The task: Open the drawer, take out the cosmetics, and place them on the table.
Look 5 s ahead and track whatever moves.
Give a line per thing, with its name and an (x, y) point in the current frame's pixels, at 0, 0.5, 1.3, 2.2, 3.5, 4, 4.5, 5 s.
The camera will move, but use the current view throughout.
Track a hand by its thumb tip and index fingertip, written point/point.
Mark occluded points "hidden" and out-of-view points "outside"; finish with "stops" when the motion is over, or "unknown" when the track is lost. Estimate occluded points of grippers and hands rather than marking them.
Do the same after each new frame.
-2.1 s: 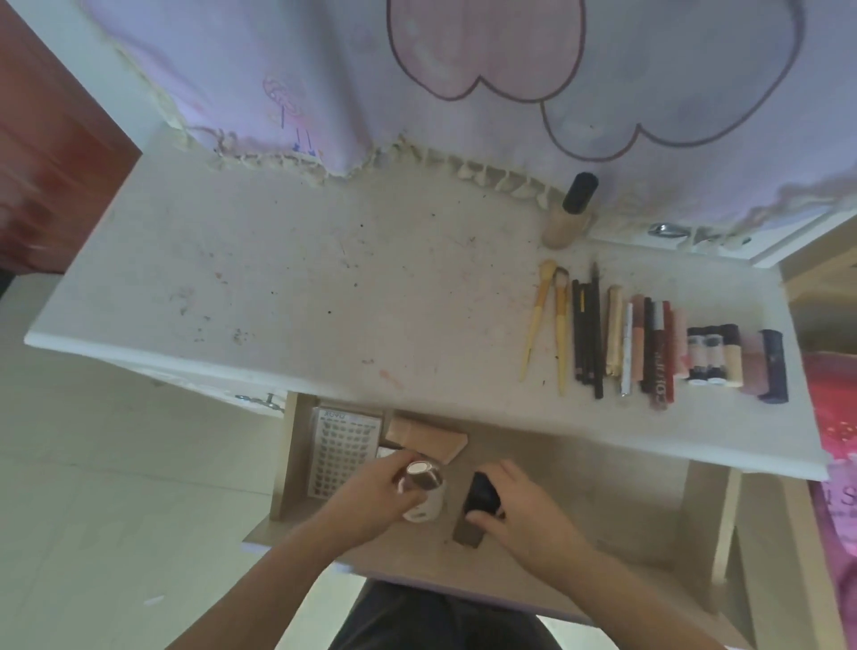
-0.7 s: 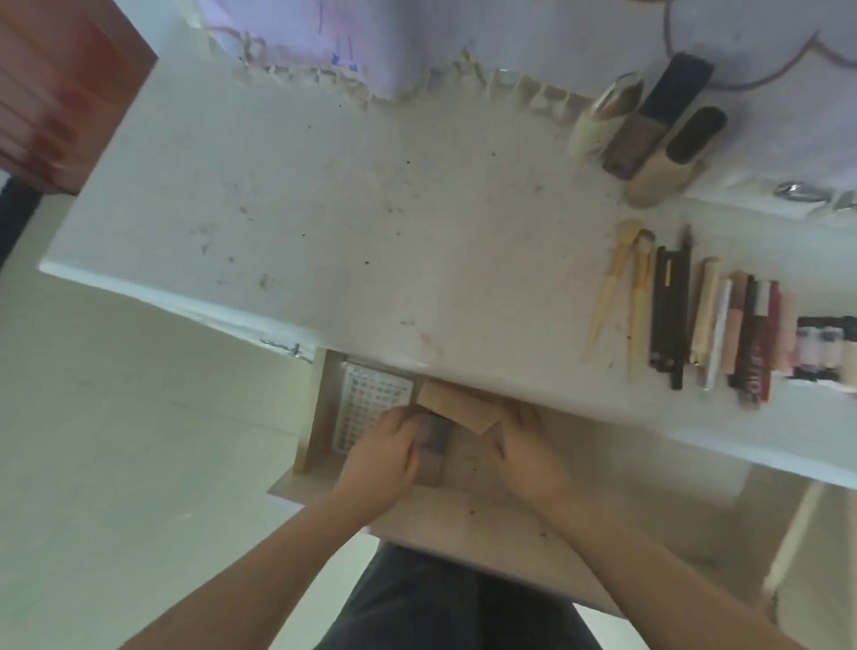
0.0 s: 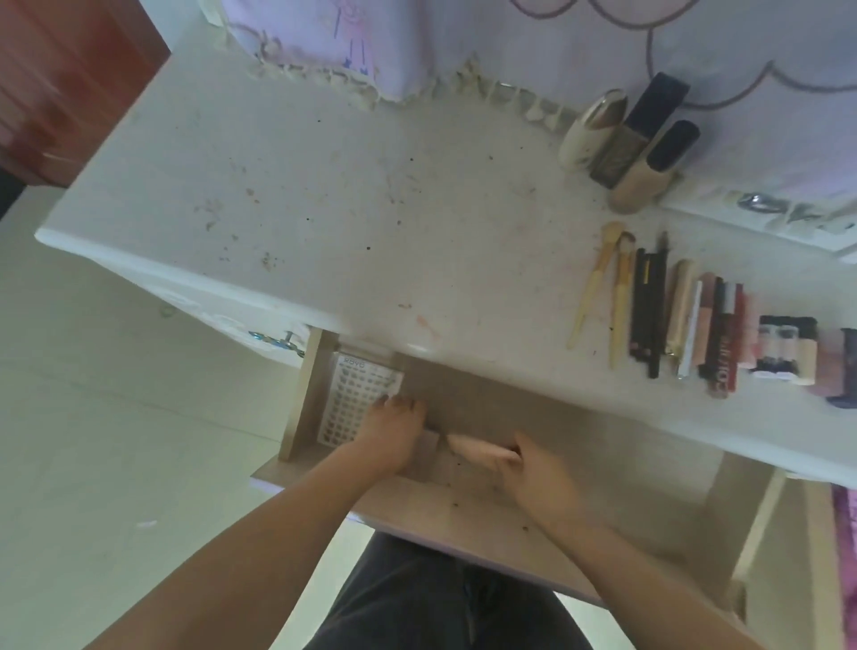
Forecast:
peach cosmetic tube: (479, 450) (624, 162) (607, 155) (614, 149) stops
grey rectangular makeup palette: (420, 453) (535, 254) (567, 263) stops
clear false eyelash tray: (356, 401) (356, 401) (356, 401) (372, 424) (511, 155) (510, 165) stops
wooden drawer with lilac front: (522, 480) (522, 480) (522, 480) (522, 480) (522, 480) (522, 480) (528, 491) (550, 493)
left hand: (407, 430)/(413, 404) (514, 232)/(511, 206) (454, 332)/(460, 331) (346, 404)/(338, 386) (463, 166)/(455, 138) (297, 534)/(301, 533) (333, 506)/(329, 490) (328, 482)/(335, 463)
right hand: (498, 454)/(503, 453) (683, 113)/(679, 121) (609, 121)/(606, 121) (386, 418)/(378, 422) (535, 185)/(531, 172) (613, 611)/(597, 611) (671, 622)/(629, 592) (709, 635)/(671, 600)

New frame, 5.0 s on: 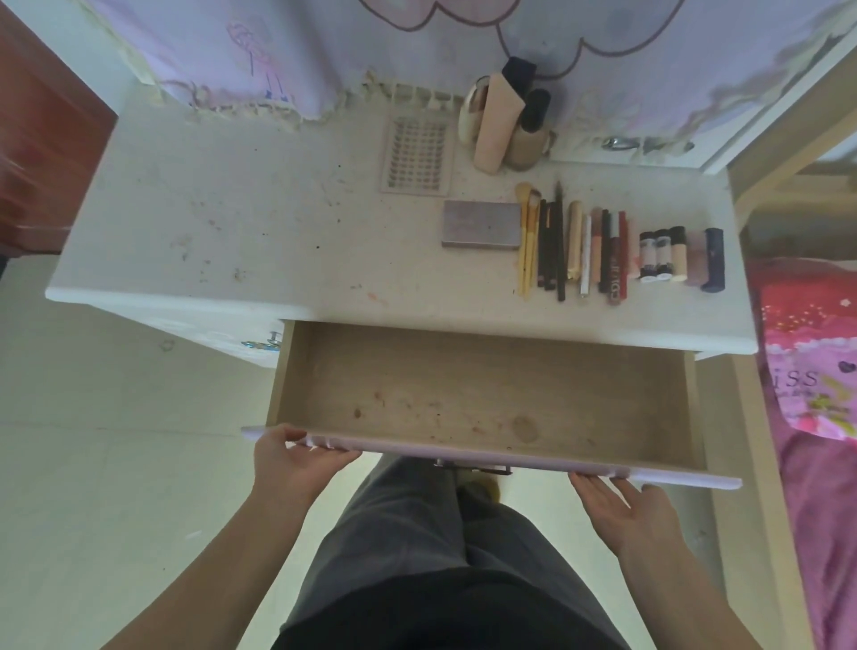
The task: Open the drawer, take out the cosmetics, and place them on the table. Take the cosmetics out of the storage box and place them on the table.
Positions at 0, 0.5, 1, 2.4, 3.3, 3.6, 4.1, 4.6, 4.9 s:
wooden drawer with lilac front: (487, 402) (488, 344) (482, 351) (467, 364) stops
left hand: (320, 431)/(325, 420) (340, 309)/(345, 314) (488, 307)/(494, 313) outside outside outside unknown
right hand: (635, 485)/(610, 470) (634, 360)/(603, 350) (603, 315)/(606, 331) outside outside outside unknown

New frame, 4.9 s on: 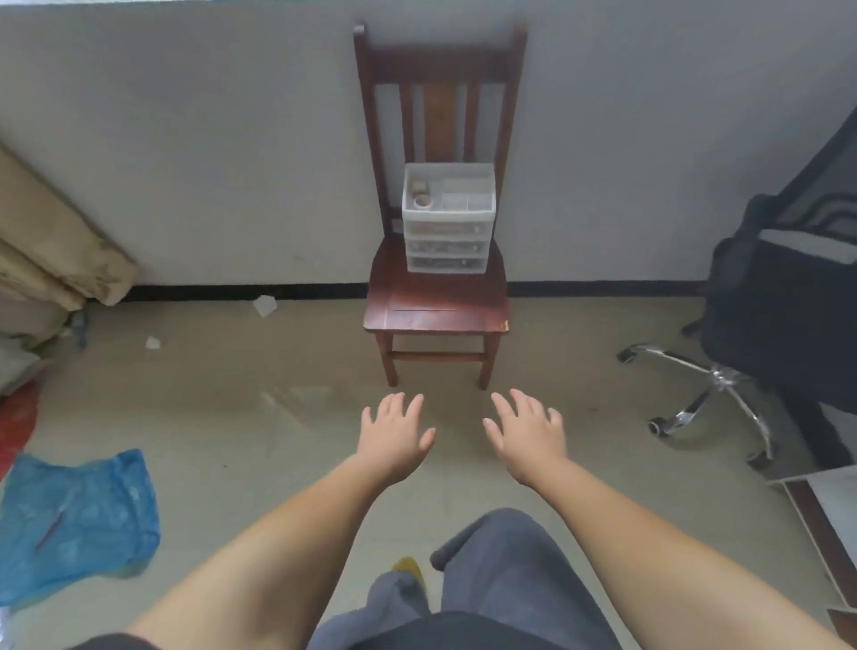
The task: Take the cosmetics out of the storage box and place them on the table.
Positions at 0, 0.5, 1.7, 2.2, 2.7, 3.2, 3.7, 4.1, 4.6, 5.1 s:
small round white jar: (422, 201) (422, 201) (422, 197) (399, 248) (393, 547) outside hidden hidden hidden hidden
pink square blush with clear lid: (420, 188) (420, 188) (427, 175) (424, 214) (390, 442) outside hidden hidden hidden hidden
left hand: (429, 424)/(415, 391) (452, 250)/(437, 236) (421, 197)/(417, 187) (405, 249)/(389, 243) (407, 546)/(374, 558) outside unknown
right hand: (489, 416)/(497, 390) (493, 238)/(493, 230) (423, 179)/(427, 172) (426, 226)/(424, 213) (401, 449)/(376, 438) outside unknown

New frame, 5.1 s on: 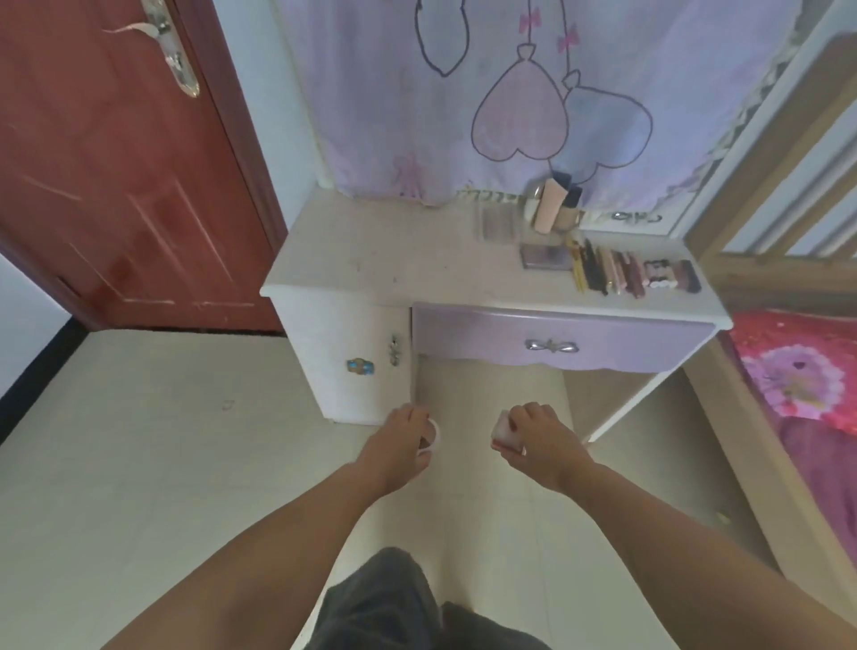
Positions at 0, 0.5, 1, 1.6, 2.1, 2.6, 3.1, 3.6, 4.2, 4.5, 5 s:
small round white jar: (427, 434) (418, 256) (427, 210) (428, 214) (427, 211) (423, 207) (423, 207) hidden hidden hidden hidden
pink square blush with clear lid: (506, 432) (461, 250) (443, 206) (446, 210) (443, 211) (443, 211) (443, 211) hidden hidden hidden hidden
left hand: (428, 444)/(428, 411) (421, 262)/(419, 246) (427, 219)/(425, 206) (426, 223)/(428, 207) (424, 222)/(426, 204) (468, 211)/(471, 204) (505, 414)/(529, 414) outside unknown
right hand: (496, 440)/(512, 418) (456, 263)/(467, 253) (438, 214)/(446, 210) (465, 214)/(468, 211) (461, 220)/(464, 217) (498, 229)/(509, 227) (503, 476)/(529, 491) outside unknown

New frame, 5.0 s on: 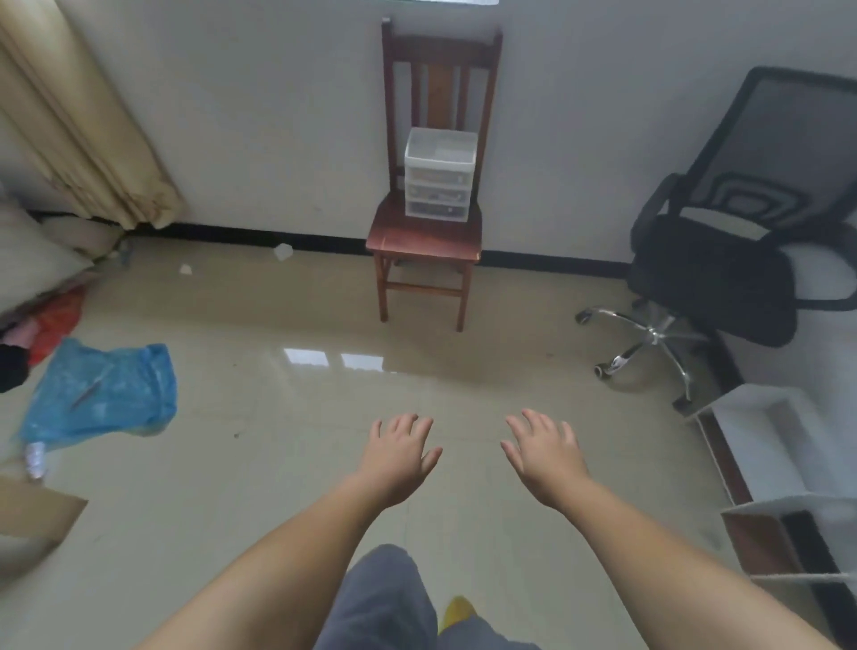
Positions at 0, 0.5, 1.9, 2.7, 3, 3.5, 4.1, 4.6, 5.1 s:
clear plastic organizer drawer: (437, 210) (437, 210) (440, 177) (437, 168) (437, 168) (437, 168) (440, 175) (434, 167) hidden
rounded pink compact: hidden hidden hidden (426, 174) (428, 192) (423, 184) (424, 193) (418, 174) (342, 149)
clear square eyeshadow case: hidden hidden hidden (448, 175) (447, 187) (450, 175) (448, 192) (439, 169) (366, 139)
left hand: (437, 442)/(427, 414) (410, 251)/(404, 241) (407, 173)/(421, 157) (411, 179)/(425, 177) (424, 197)/(431, 186) (425, 181)/(427, 188) (425, 189)/(425, 185) (419, 174)/(418, 167) (352, 156)/(334, 148)
right hand: (505, 438)/(510, 416) (459, 258)/(464, 252) (438, 189)/(440, 184) (436, 202)/(428, 205) (451, 192)/(447, 186) (444, 175)/(447, 180) (441, 192)/(448, 189) (437, 173)/(441, 170) (372, 140)/(366, 139)

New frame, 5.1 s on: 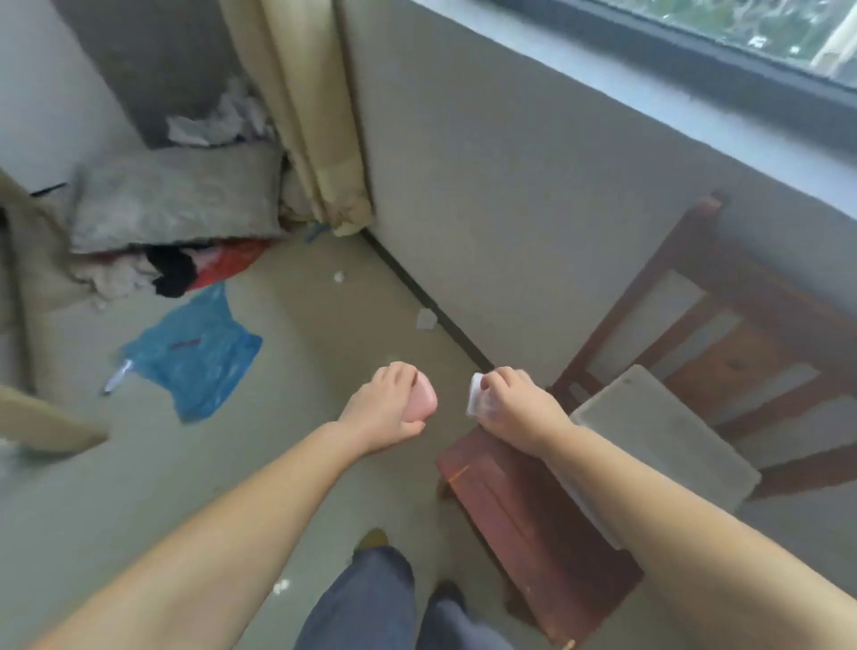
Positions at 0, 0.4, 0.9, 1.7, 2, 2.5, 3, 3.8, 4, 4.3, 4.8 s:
rounded pink compact: (418, 397) (115, 596) outside hidden hidden hidden hidden hidden hidden hidden hidden
clear square eyeshadow case: (481, 397) (237, 505) outside hidden hidden hidden hidden hidden hidden hidden hidden
left hand: (423, 419)/(410, 384) (158, 599)/(108, 569) outside unknown
right hand: (489, 404)/(488, 387) (242, 525)/(231, 485) outside unknown

